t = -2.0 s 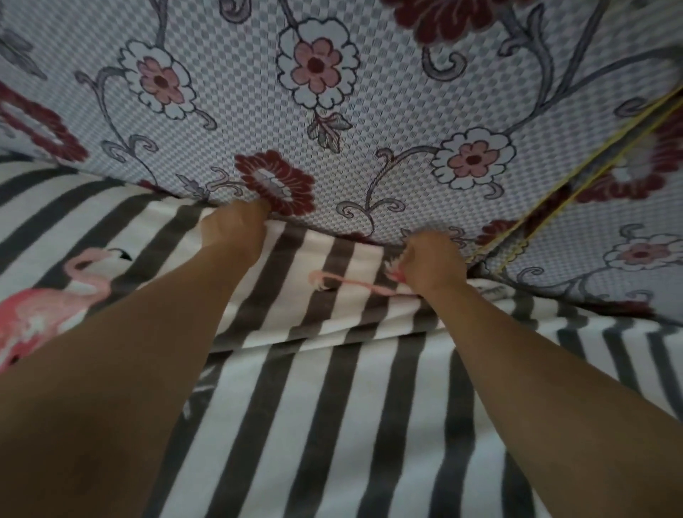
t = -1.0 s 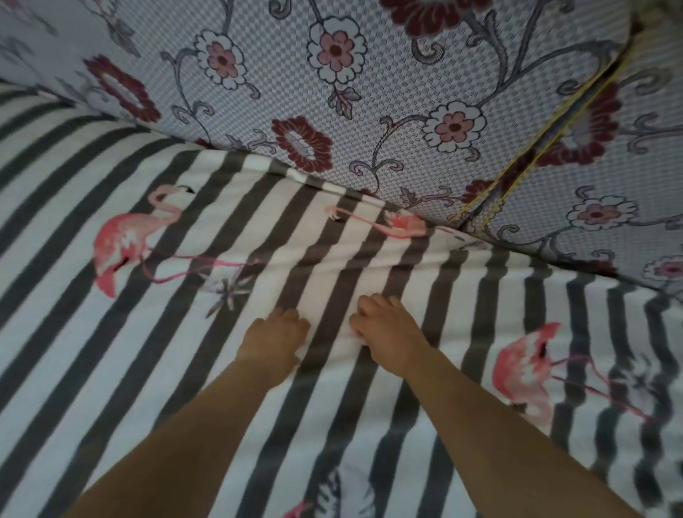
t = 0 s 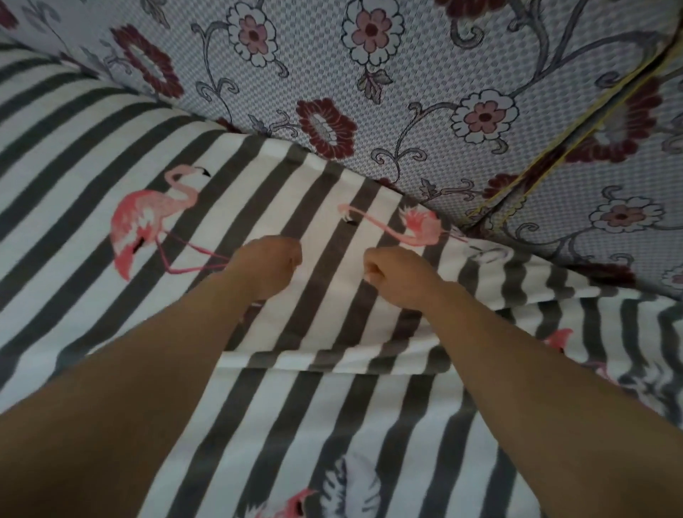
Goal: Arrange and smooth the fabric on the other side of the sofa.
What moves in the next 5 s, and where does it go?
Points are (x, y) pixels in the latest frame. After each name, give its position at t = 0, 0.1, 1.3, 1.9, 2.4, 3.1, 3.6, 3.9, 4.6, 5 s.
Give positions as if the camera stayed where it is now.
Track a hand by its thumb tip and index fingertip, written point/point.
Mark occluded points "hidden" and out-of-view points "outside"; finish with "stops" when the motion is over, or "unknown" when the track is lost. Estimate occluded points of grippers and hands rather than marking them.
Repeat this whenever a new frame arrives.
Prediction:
striped flamingo blanket: (320, 352) (320, 352) (304, 300) (349, 310) (409, 344) (458, 415) (412, 414) (400, 397) (339, 388) (323, 420)
left hand: (289, 261)/(298, 261) (280, 224)/(291, 214) (277, 152)/(271, 141) (347, 211)/(350, 180) (417, 252)/(432, 226) (530, 417)/(549, 374) (384, 468)/(378, 456) outside outside outside
right hand: (369, 273)/(375, 277) (365, 239)/(364, 234) (334, 210)/(344, 185) (386, 230)/(395, 204) (501, 296)/(502, 268) (604, 458)/(584, 409) (535, 484)/(507, 459) outside outside outside

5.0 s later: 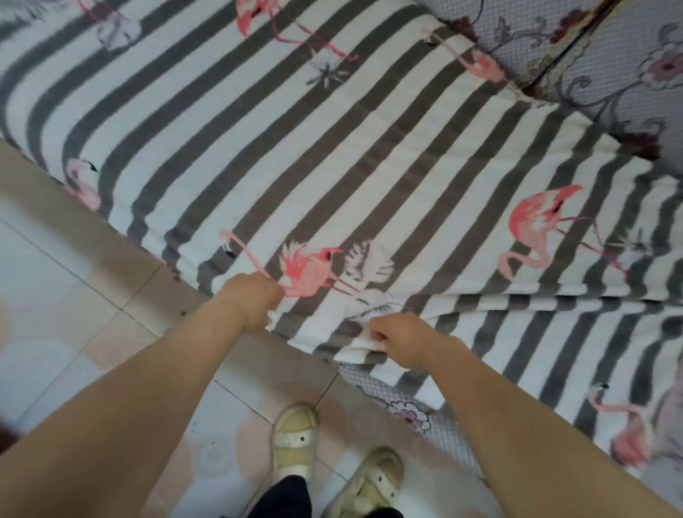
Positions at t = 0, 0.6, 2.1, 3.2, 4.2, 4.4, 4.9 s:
striped flamingo blanket: (368, 192) (376, 206) (435, 214) (405, 267) (554, 290) (577, 300) (636, 324)
left hand: (266, 308)/(271, 298) (334, 372)/(351, 355) (386, 363)/(370, 373) (351, 450)/(359, 435) (601, 432)/(598, 430) (613, 424)/(586, 403) (674, 453)/(665, 454)
right hand: (390, 340)/(383, 345) (419, 396)/(406, 357) (470, 366)/(459, 316) (444, 479)/(419, 456) (630, 468)/(629, 472) (606, 487)/(616, 480) (592, 485)/(576, 467)

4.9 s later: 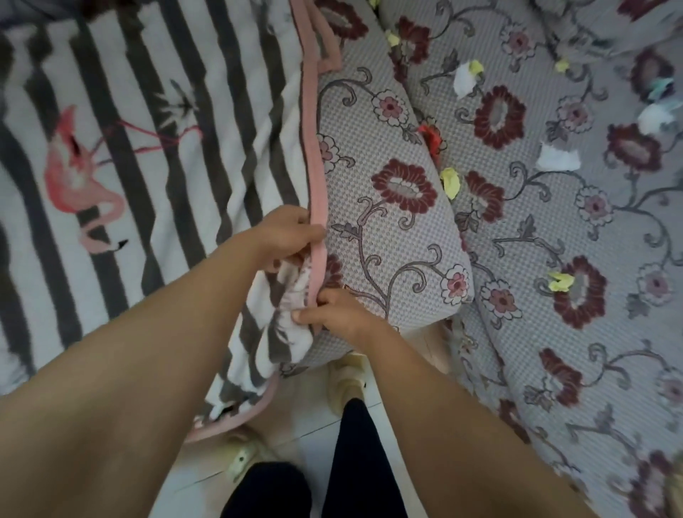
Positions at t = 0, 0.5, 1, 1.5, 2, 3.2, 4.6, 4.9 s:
striped flamingo blanket: (149, 198) (244, 212) (256, 203) (196, 190) (179, 180) (204, 129) (139, 134) (137, 141)
left hand: (319, 232)/(318, 238) (393, 241)/(382, 249) (386, 250)/(389, 247) (315, 202)/(319, 183) (314, 152)/(313, 128) outside (1, 41)/(5, 24) outside
right hand: (295, 321)/(295, 311) (435, 337)/(452, 353) (449, 321)/(444, 320) (382, 238)/(390, 234) (368, 164)/(370, 167) outside (123, 24)/(122, 19) (109, 12)/(116, 11)

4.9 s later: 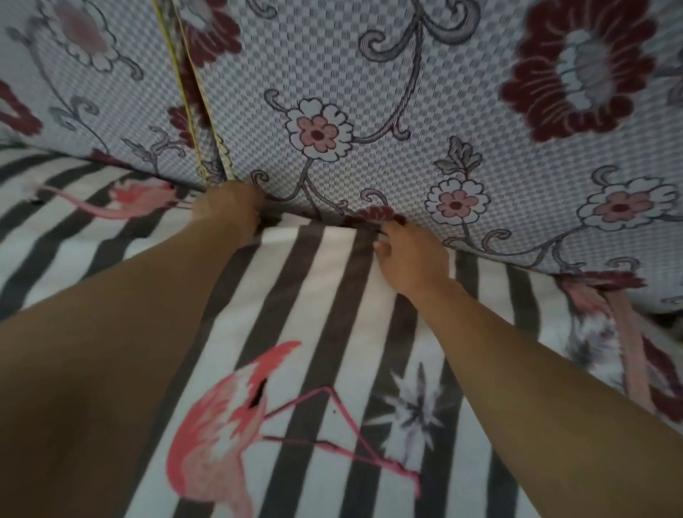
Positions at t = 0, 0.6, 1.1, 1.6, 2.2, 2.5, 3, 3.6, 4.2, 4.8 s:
striped flamingo blanket: (309, 363) (306, 359) (338, 355) (339, 361) (345, 378) (352, 394) (363, 441) (363, 415) (362, 399) (394, 393)
left hand: (253, 211)/(257, 199) (299, 221)/(295, 211) (324, 215)/(322, 210) (371, 238)/(367, 233) (401, 275)/(403, 243) (475, 339)/(475, 297) (479, 368)/(479, 316) (477, 316)/(479, 275) (464, 311)/(461, 266) (366, 235)/(359, 227)
right hand: (379, 236)/(383, 231) (360, 244)/(365, 230) (421, 245)/(423, 241) (428, 269)/(431, 254) (517, 295)/(528, 273) (597, 367)/(634, 377) outside (639, 309)/(652, 335) (628, 317)/(631, 293) (593, 294)/(628, 287)

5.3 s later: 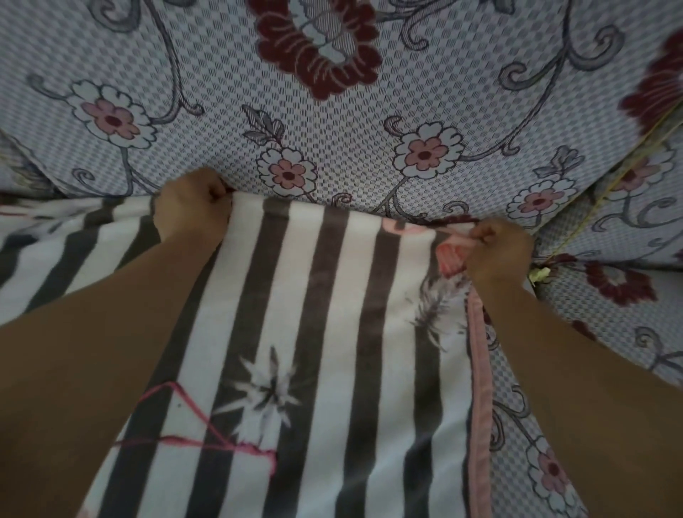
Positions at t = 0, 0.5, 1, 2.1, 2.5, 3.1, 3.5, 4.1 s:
striped flamingo blanket: (267, 358) (264, 359) (248, 358) (251, 361) (250, 367) (204, 381) (190, 402) (194, 409)
left hand: (219, 194)/(222, 193) (276, 222)/(272, 215) (123, 217)/(127, 203) (173, 229)/(180, 208) (244, 277)/(241, 238) (416, 446)/(425, 384) outside/(447, 463) outside
right hand: (469, 248)/(465, 238) (368, 240)/(364, 229) (208, 248)/(210, 222) (182, 253)/(183, 224) (340, 280)/(348, 244) (439, 473)/(473, 445) outside outside

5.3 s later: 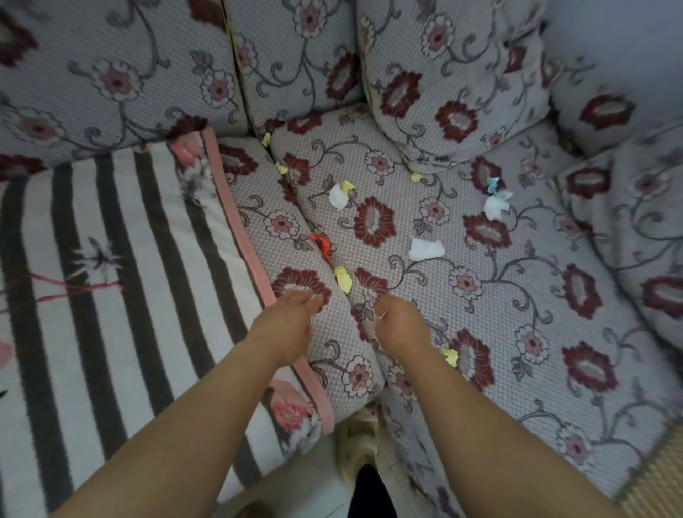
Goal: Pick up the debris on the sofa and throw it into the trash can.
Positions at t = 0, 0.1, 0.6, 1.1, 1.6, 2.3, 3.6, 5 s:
flat white paper scrap: (426, 249) (426, 249) (417, 247) (414, 173) (402, 178) (296, 140) hidden hidden
small yellow paper scrap: (282, 169) (282, 169) (282, 169) (282, 169) (282, 169) (283, 168) (277, 192) hidden
small twisted yellow paper scrap: (266, 139) (266, 139) (266, 139) (266, 139) (266, 139) (266, 139) (316, 165) hidden
red paper scrap: (321, 245) (321, 245) (321, 245) (321, 245) (321, 245) (321, 245) (321, 245) (472, 336)
left hand: (307, 320)/(321, 286) (323, 299)/(336, 267) (344, 284)/(359, 262) (335, 209)/(344, 196) (337, 207)/(347, 188) (275, 171)/(273, 164) (283, 181)/(277, 192) (436, 301)/(441, 300)
right hand: (386, 318)/(379, 314) (404, 293)/(398, 287) (418, 260)/(407, 238) (412, 175)/(421, 164) (409, 182)/(406, 175) (290, 146)/(289, 145) (308, 170)/(316, 173) (432, 357)/(452, 332)

